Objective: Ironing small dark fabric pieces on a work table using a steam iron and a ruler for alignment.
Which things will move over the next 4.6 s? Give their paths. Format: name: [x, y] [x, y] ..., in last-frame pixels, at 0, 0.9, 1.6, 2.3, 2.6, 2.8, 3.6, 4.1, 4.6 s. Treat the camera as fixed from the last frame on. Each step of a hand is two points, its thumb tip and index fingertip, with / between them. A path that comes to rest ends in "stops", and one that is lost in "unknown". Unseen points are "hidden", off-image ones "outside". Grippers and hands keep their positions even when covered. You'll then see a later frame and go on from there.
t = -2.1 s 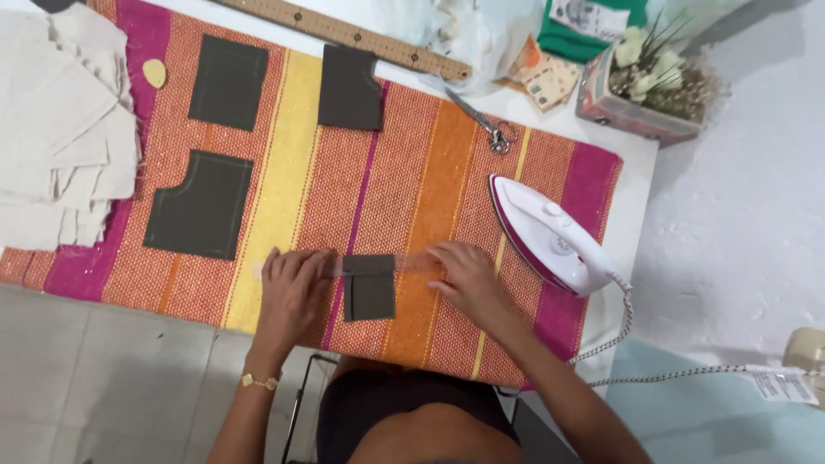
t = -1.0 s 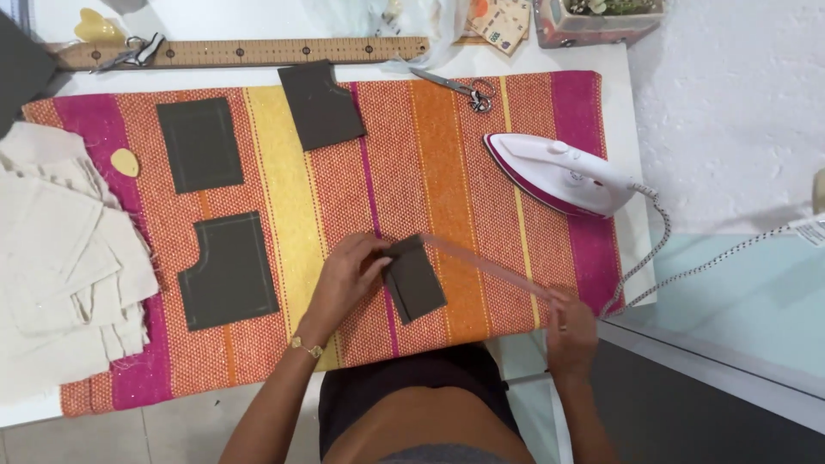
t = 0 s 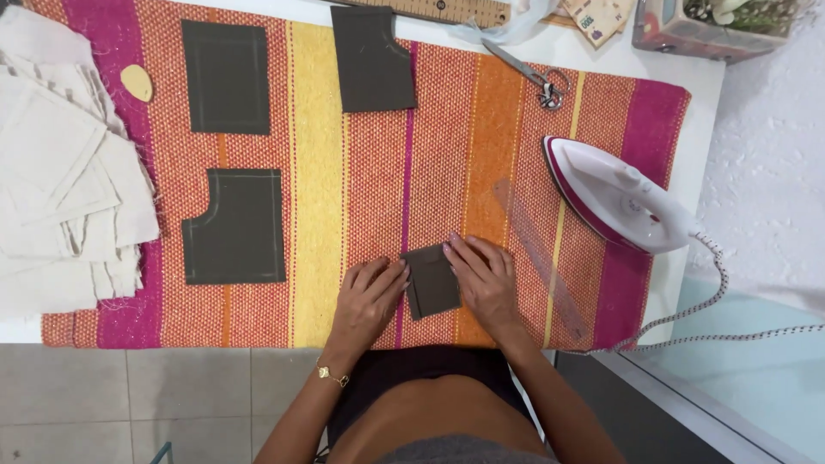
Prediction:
white and purple steam iron: [619, 196] [619, 196] [619, 196] [610, 192] [594, 210] [519, 230] [479, 218] stops
clear plastic ruler: [540, 259] [540, 259] [489, 210] [388, 179] stops
left hand: [408, 282]/[411, 272] [403, 269]/[408, 261] [404, 272]/[405, 266] [404, 272]/[407, 266] [402, 273]/[409, 264] [402, 272]/[408, 262] [403, 274]/[407, 264] [371, 264]/[371, 258] [378, 270]/[380, 270]
right hand: [452, 263]/[443, 248] [458, 236]/[463, 227] [485, 220]/[484, 210] [587, 182]/[625, 159] [576, 210]/[602, 202] [508, 253]/[521, 228] [460, 248]/[475, 221] [456, 250]/[473, 224] [456, 254]/[470, 228]

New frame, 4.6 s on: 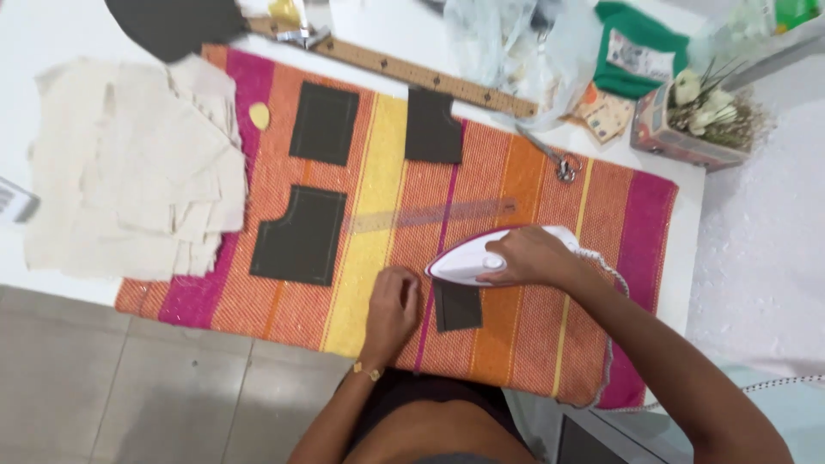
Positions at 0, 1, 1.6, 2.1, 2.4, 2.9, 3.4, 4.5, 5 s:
white and purple steam iron: [503, 256] [502, 259] [500, 259] [505, 258] [559, 270] [596, 274] stops
clear plastic ruler: [432, 215] [432, 215] [432, 215] [432, 215] [432, 215] [432, 215] [429, 214] [447, 279] [445, 280]
small folded dark fabric piece: [458, 303] [458, 303] [458, 303] [458, 303] [458, 303] [463, 296] [441, 285] [437, 283] [434, 282]
left hand: [414, 284]/[416, 283] [428, 300]/[437, 291] [424, 299]/[436, 293] [422, 298]/[434, 293] [432, 285]/[439, 281] [463, 277]/[462, 267] [413, 280]/[406, 276] [424, 308]/[428, 284] [436, 314]/[436, 285]
right hand: [480, 280]/[493, 263] [481, 281]/[496, 259] [481, 279]/[496, 257] [484, 274]/[503, 256] [535, 276]/[557, 269] [501, 302]/[510, 262] [455, 236]/[446, 216] [458, 289]/[451, 277] [442, 276]/[438, 257]

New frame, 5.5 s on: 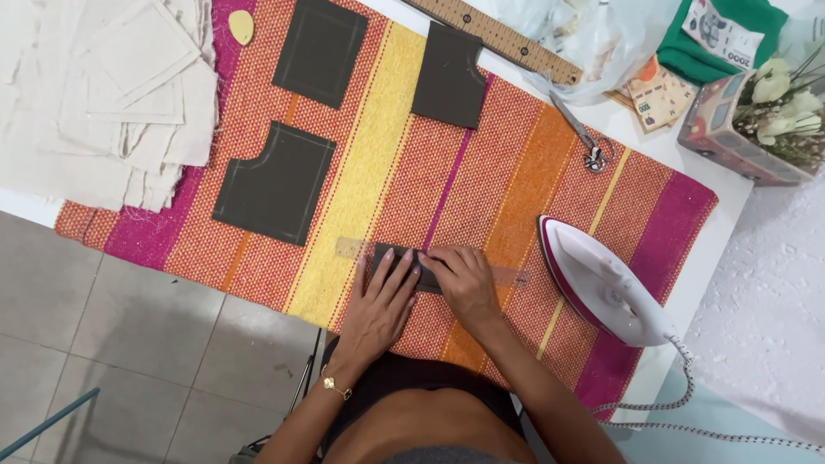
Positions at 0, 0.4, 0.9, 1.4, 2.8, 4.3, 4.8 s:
white and purple steam iron: [605, 282] [605, 282] [605, 282] [605, 282] [605, 282] [482, 230] [473, 227]
right hand: [428, 264]/[423, 264] [458, 270]/[449, 266] [466, 276]/[456, 265] [464, 276]/[455, 266] [602, 278]/[617, 258] [476, 254]/[485, 224] [467, 250]/[479, 222]

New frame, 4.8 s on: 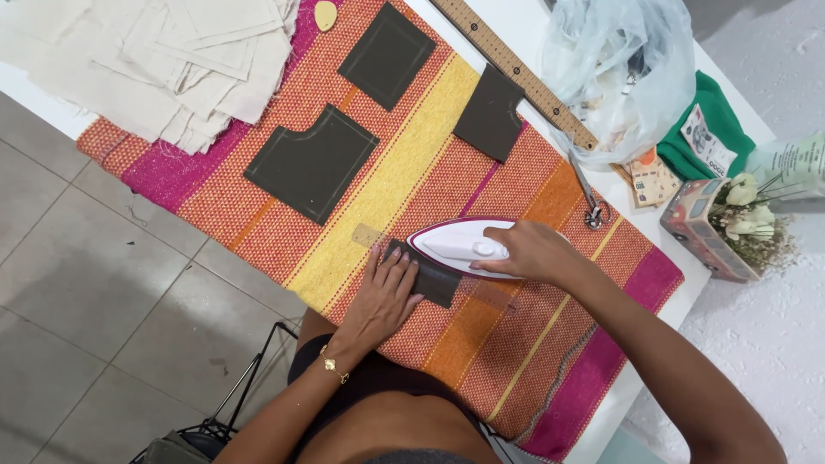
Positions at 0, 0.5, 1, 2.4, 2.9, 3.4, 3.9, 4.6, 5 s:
left hand: [425, 297]/[423, 267] [414, 293]/[414, 267] [407, 298]/[414, 269] [337, 252]/[332, 268] [335, 252]/[331, 266] [334, 251]/[331, 266] [334, 251]/[331, 266] [334, 251]/[330, 266] [342, 248]/[339, 257]

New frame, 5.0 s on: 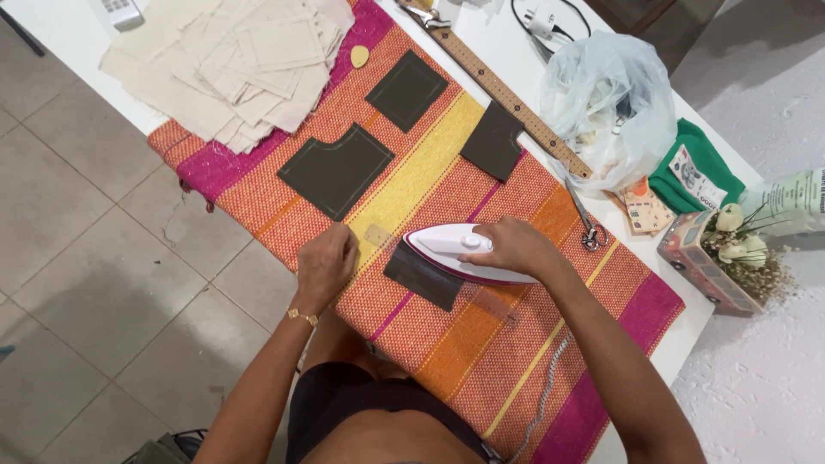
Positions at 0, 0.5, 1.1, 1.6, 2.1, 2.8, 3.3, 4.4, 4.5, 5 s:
white and purple steam iron: [478, 253] [477, 253] [474, 250] [463, 246] stops
left hand: [354, 244]/[350, 250] [385, 262]/[397, 247] [382, 262]/[396, 249] [382, 262]/[393, 251] [380, 259]/[388, 251] [372, 257]/[368, 255] stops
right hand: [462, 261]/[481, 250] [463, 261]/[481, 247] [461, 257]/[477, 244] [450, 250]/[466, 238] stops

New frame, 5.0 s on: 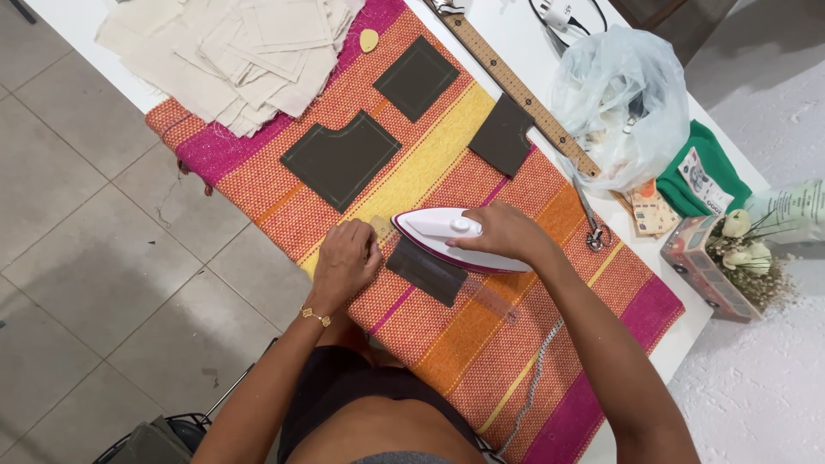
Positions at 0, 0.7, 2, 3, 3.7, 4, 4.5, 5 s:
white and purple steam iron: [465, 238] [465, 239] [464, 239] [465, 239] [459, 239] [476, 253] [545, 296] [588, 333]
left hand: [375, 248]/[371, 245] [374, 248]/[371, 245] [375, 248]/[371, 245] [388, 254]/[392, 249] [386, 250]/[394, 249] [383, 249]/[394, 249] [382, 254]/[399, 247] [384, 241]/[382, 240]
right hand: [451, 243]/[466, 233] [451, 243]/[467, 232] [452, 243]/[467, 232] [451, 242]/[467, 230] [445, 244]/[464, 232] [465, 256]/[484, 244] [533, 297]/[549, 282] [577, 327]/[594, 328]

